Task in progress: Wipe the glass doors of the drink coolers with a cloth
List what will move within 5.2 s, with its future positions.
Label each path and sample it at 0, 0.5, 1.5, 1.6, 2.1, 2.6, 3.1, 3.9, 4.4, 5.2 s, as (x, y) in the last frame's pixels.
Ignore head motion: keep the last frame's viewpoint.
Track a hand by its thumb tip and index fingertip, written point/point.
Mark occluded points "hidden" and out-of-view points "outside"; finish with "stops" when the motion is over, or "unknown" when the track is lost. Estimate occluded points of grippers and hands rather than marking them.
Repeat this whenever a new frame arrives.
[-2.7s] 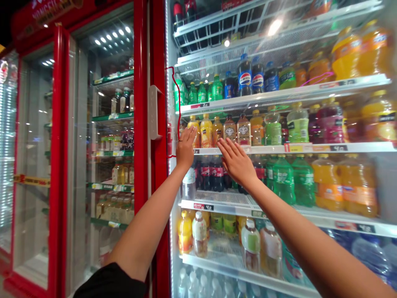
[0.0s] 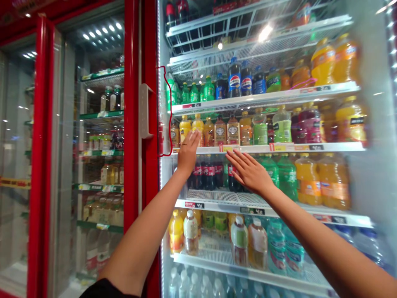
left hand: (189, 147)/(202, 131) (195, 148)/(204, 131) (203, 148)/(218, 135) (203, 148)/(220, 139) (206, 149)/(223, 144) (205, 146)/(224, 142) (211, 149)/(230, 144) (221, 144)/(238, 129) (223, 141)/(241, 128) (228, 145)/(249, 138)

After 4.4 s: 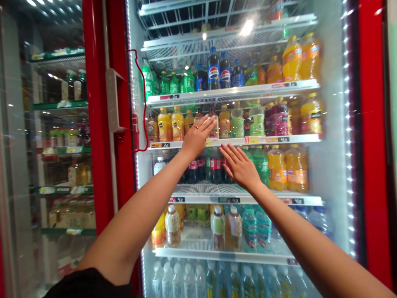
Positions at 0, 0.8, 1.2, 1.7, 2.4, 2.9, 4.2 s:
small whitish cleaning cloth: (213, 119) (215, 125) (213, 130) (218, 126) (226, 129) (224, 126) (225, 120)
left hand: (201, 134)/(218, 121) (206, 139)/(225, 131) (206, 137)/(212, 112) (201, 146)/(206, 127) (201, 156)/(206, 137) (202, 157)/(209, 138) (211, 164)/(222, 151)
right hand: (224, 164)/(222, 148) (224, 165)/(220, 148) (220, 139)/(211, 127) (224, 129)/(219, 125) (229, 138)/(220, 134) (223, 138)/(214, 130) (231, 136)/(218, 121)

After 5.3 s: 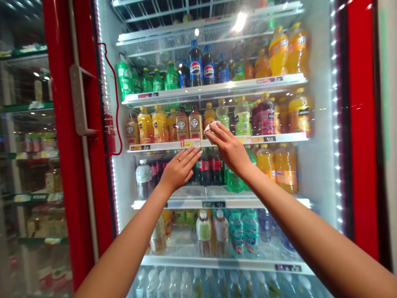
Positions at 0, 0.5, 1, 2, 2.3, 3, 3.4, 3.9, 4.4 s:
small whitish cleaning cloth: (210, 127) (213, 125) (212, 130) (221, 128) (226, 123) (231, 127) (226, 124) (228, 124) (233, 124)
left hand: (189, 167)/(203, 152) (210, 167)/(218, 148) stops
right hand: (220, 139)/(203, 128) (223, 137)/(207, 127) (223, 142)/(206, 136) (229, 143)/(212, 131) (234, 138)/(217, 125) (239, 141)/(224, 125) (236, 137)/(218, 129) (240, 138)/(222, 124) (243, 139)/(226, 125)

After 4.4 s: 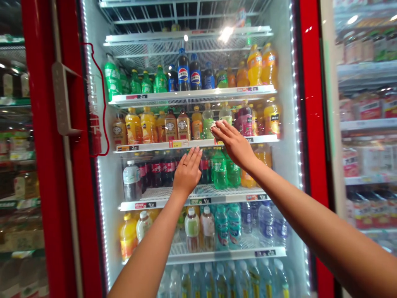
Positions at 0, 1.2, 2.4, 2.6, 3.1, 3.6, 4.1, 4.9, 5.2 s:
small whitish cleaning cloth: (215, 127) (218, 131) (223, 130) (223, 132) (225, 129) (232, 136) (232, 131) (234, 131) (227, 140)
left hand: (195, 168)/(202, 150) (195, 168)/(202, 150) (195, 169)/(202, 150) (206, 170)/(214, 151) (215, 168)/(222, 149) stops
right hand: (224, 140)/(209, 127) (226, 141)/(209, 134) (228, 141)/(215, 131) (230, 139)/(217, 131) (232, 138)/(221, 129) (235, 136)/(226, 135) (236, 136)/(227, 129) (238, 138)/(231, 129) (232, 144)/(224, 139)

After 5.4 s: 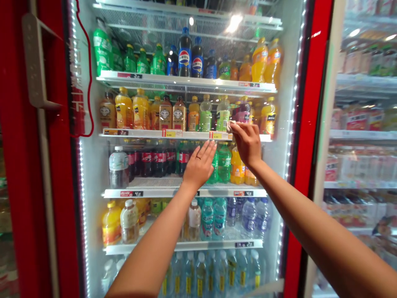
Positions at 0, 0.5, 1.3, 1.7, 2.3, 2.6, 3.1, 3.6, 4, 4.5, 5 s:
small whitish cleaning cloth: (230, 127) (224, 130) (235, 128) (238, 129) (234, 122) (244, 132) (247, 132) (253, 125) (256, 119) (257, 118) (266, 126)
left hand: (208, 164)/(217, 144) (208, 163)/(217, 145) (232, 136)/(241, 131) (232, 138)/(243, 134) (227, 133)/(244, 122) (235, 141)/(251, 134) (234, 142)/(252, 137) (241, 138)/(256, 132) (245, 132)/(260, 125) (245, 133)/(263, 122) (256, 140)/(271, 133)
right hand: (233, 131)/(226, 124) (228, 135)/(225, 126) (244, 173)/(247, 158) (244, 162)/(257, 144) (245, 152)/(255, 135) (244, 153)/(253, 135) (246, 153)/(255, 136) (247, 154)/(256, 136) (246, 156)/(251, 137) (258, 159)/(255, 143) (269, 159)/(272, 143)

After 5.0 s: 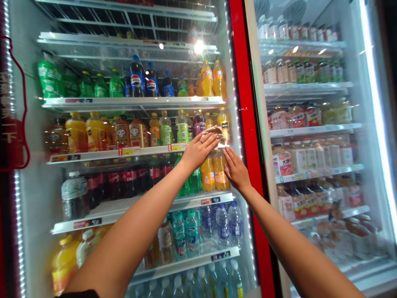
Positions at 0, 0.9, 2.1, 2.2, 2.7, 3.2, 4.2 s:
small whitish cleaning cloth: (214, 134) (220, 130) (240, 130) (239, 136) (250, 136) (253, 139) (247, 145)
left hand: (209, 148)/(220, 140) (214, 140)/(223, 132) (234, 142)/(244, 136) (230, 145)/(242, 141) (243, 145)/(253, 142) (246, 147)/(256, 145) (236, 154)/(245, 148)
right hand: (225, 164)/(223, 149) (232, 165)/(226, 149) (243, 166)/(244, 151) (243, 166)/(244, 151) (243, 166)/(246, 152) (245, 169)/(247, 153) (246, 151)/(247, 140)

